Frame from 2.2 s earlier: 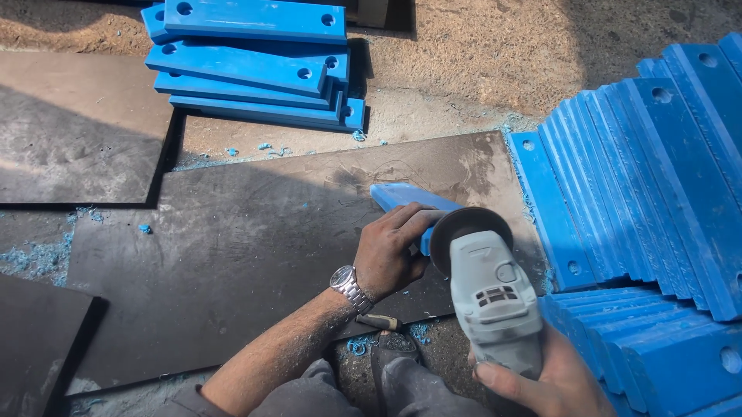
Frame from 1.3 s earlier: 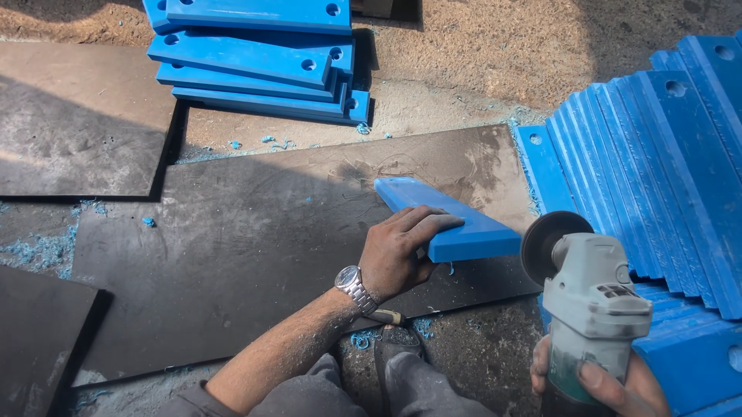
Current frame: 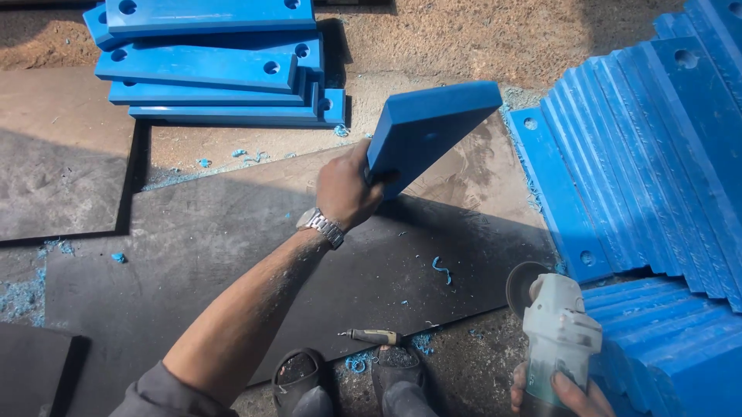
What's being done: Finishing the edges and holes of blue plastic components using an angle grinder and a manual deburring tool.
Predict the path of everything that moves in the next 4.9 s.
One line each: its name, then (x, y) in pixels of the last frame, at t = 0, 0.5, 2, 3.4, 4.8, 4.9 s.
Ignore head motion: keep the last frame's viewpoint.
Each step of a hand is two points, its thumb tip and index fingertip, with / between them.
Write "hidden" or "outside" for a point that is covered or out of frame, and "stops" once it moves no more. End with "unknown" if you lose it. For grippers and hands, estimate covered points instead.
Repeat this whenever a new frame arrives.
angle grinder: (556, 336) (536, 329) (498, 268) (466, 273) (359, 282) (366, 279)
blue plastic plate with two holes: (423, 137) (339, 271) (361, 266) (385, 251) (375, 242) (375, 242)
left hand: (378, 184)/(372, 149) (367, 274)/(371, 247) (306, 288)/(307, 269) (287, 286)/(288, 266) (275, 291)/(273, 264) (277, 291)/(275, 265)
right hand: (557, 374)/(530, 352) (518, 347)/(519, 333) (478, 271)/(491, 264) (447, 282)/(460, 271) (340, 303)/(359, 282) (347, 302)/(366, 280)

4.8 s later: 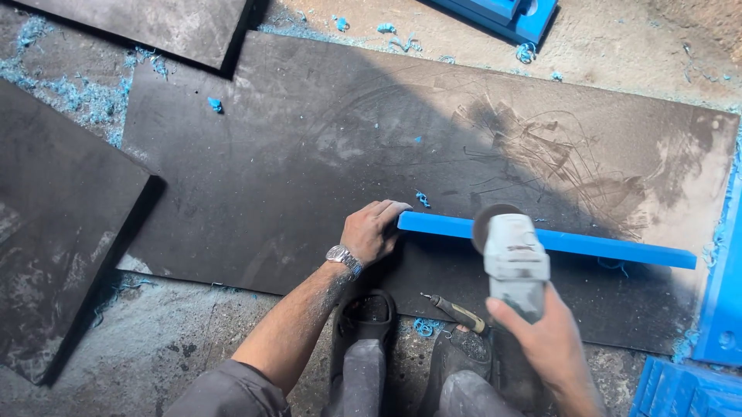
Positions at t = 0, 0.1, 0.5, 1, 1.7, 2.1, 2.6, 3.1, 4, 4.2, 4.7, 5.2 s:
angle grinder: (516, 284) (524, 284) (440, 278) (660, 337) (685, 348) outside outside outside outside outside outside outside
blue plastic plate with two holes: (547, 241) (546, 241) (550, 240) (545, 251) (521, 248) (540, 241) outside outside (701, 357) (697, 343) (696, 336) (692, 325)
left hand: (394, 232)/(407, 205) (395, 232)/(407, 206) (393, 230)/(401, 209) (400, 239)/(418, 213) (399, 237)/(418, 209) (424, 232)/(431, 207) outside (678, 387)/outside (652, 401)/outside (649, 395)/outside (666, 398)/outside (679, 415)/outside
right hand: (489, 301)/(507, 278) (496, 303)/(515, 279) (419, 308)/(434, 278) (630, 336)/(623, 326) (630, 344)/(622, 327) (732, 376)/(722, 360) outside/(686, 408) unknown

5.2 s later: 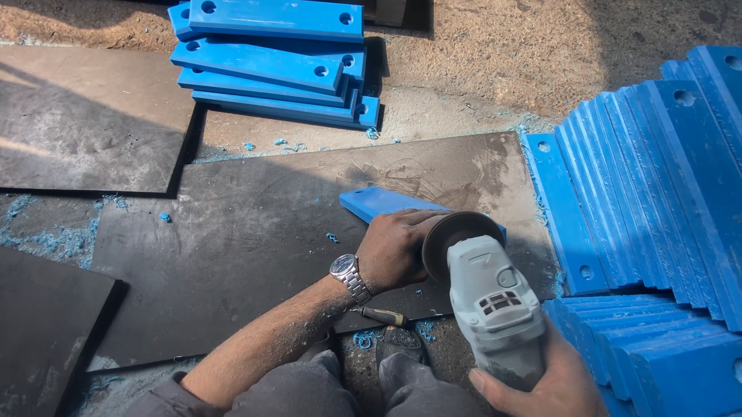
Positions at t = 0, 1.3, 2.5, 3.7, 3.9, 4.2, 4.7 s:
angle grinder: (492, 303) (560, 334) (504, 276) (514, 279) stops
blue plastic plate with two holes: (402, 210) (412, 229) (378, 299) (372, 299) (369, 278) (324, 99) (281, 58)
left hand: (438, 267)/(456, 219) (440, 275)/(472, 226) (393, 402)/(424, 376) (362, 380)/(379, 374) (330, 340)/(343, 329) (187, 177)/(172, 143) (289, 241)/(284, 228)
right hand: (484, 378)/(510, 304) (569, 395)/(560, 343) (485, 309)/(517, 274) (384, 266)/(368, 275) (372, 229)/(361, 238) (346, 58)/(341, 67) (335, 263)/(330, 252)

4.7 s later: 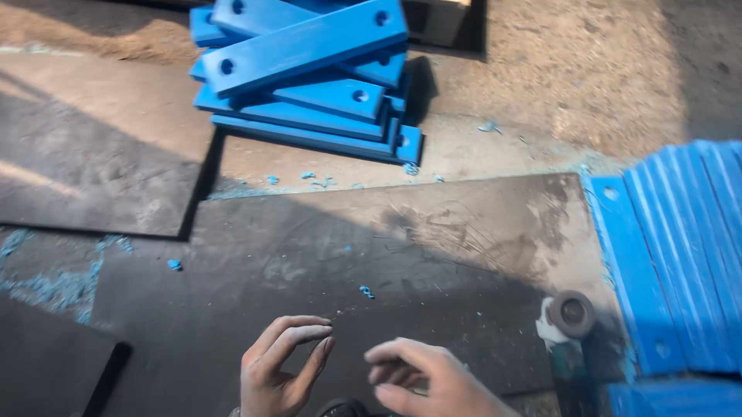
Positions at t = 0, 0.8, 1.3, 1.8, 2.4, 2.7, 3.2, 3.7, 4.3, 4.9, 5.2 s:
angle grinder: (567, 342) (567, 342) (567, 342) (567, 342) (567, 342) (567, 342) (567, 342) (567, 342) (573, 344) (629, 360) (616, 357)
blue plastic plate with two holes: (634, 273) (634, 273) (653, 255) (662, 260) (659, 218) (524, 208) (490, 213) (495, 209) (437, 258) (443, 293) (447, 301)
left hand: (328, 340)/(324, 327) (378, 370)/(377, 364) (375, 376)/(375, 369) (370, 374)/(369, 365) (395, 383)/(394, 372) (417, 363)/(415, 358) (400, 290)/(396, 271) (428, 276)/(432, 222) (376, 324)/(364, 283) (375, 318)/(380, 297) (371, 338)/(380, 309)
right hand: (387, 381)/(377, 352) (641, 341)/(672, 342) (649, 337)/(681, 347) (673, 336)/(712, 341) (641, 228)/(699, 242) (463, 215)/(492, 227) (415, 368)/(421, 372) (535, 376)/(555, 370) (551, 372)/(596, 365) (620, 396)/(597, 350) (606, 390)/(597, 353)

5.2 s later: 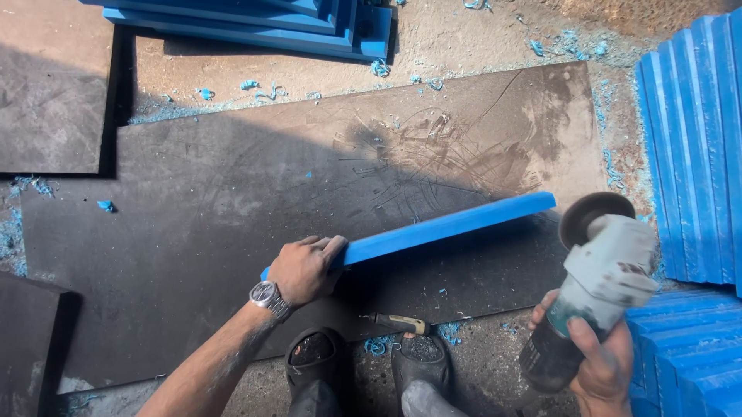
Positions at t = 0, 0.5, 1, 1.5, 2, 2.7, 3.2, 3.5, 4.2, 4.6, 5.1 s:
angle grinder: (591, 290) (585, 303) (588, 304) (585, 311) (573, 315) (518, 318) (584, 315) (582, 309) (575, 310) (492, 323) (615, 320)
blue plastic plate with two holes: (412, 237) (406, 272) (400, 247) (407, 271) (401, 271) (400, 272) (432, 254) (431, 258) (427, 259) (434, 259) (436, 261)
left hand: (331, 279)/(340, 248) (330, 291)/(344, 255) (326, 276)/(342, 240) (329, 298)/(342, 265) (327, 286)/(337, 262) (327, 285)/(334, 266) (363, 275)/(366, 256) (363, 275)/(368, 256) stops
right hand: (577, 325)/(571, 284) (578, 333)/(561, 295) (578, 315)/(568, 298) (580, 318)/(575, 300) (568, 320)/(564, 311) (512, 331)/(508, 314) (588, 325)/(579, 303) (579, 311)/(574, 295) (569, 309)/(560, 298) (507, 341)/(502, 314) (624, 316)/(607, 302)

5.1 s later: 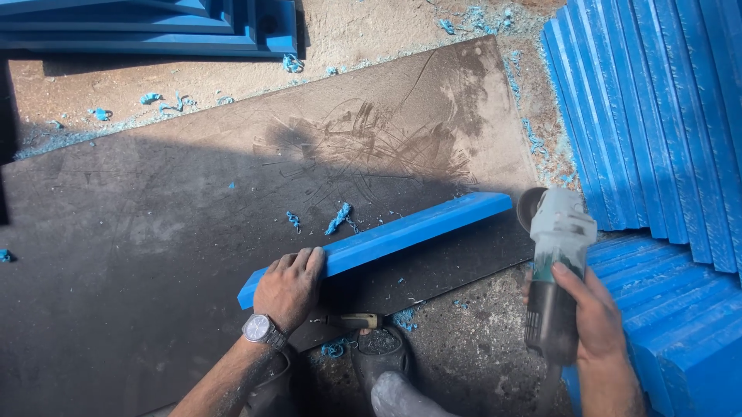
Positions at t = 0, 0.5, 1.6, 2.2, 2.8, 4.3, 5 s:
angle grinder: (556, 269) (440, 322) (490, 276) (459, 269) (456, 273) (351, 301) (417, 290)
blue plastic plate with two holes: (378, 244) (383, 247) (385, 229) (380, 234) (374, 236) (378, 232) (374, 237)
left hand: (312, 275)/(317, 250) (317, 280)/(321, 252) (298, 266)/(305, 242) (264, 290)/(265, 261) (260, 290)/(260, 258) stops
right hand: (558, 266)/(544, 255) (452, 362)/(445, 317) (487, 300)/(484, 276) (451, 288)/(454, 267) (444, 291)/(443, 274) (348, 337)/(354, 293) (420, 305)/(415, 293)

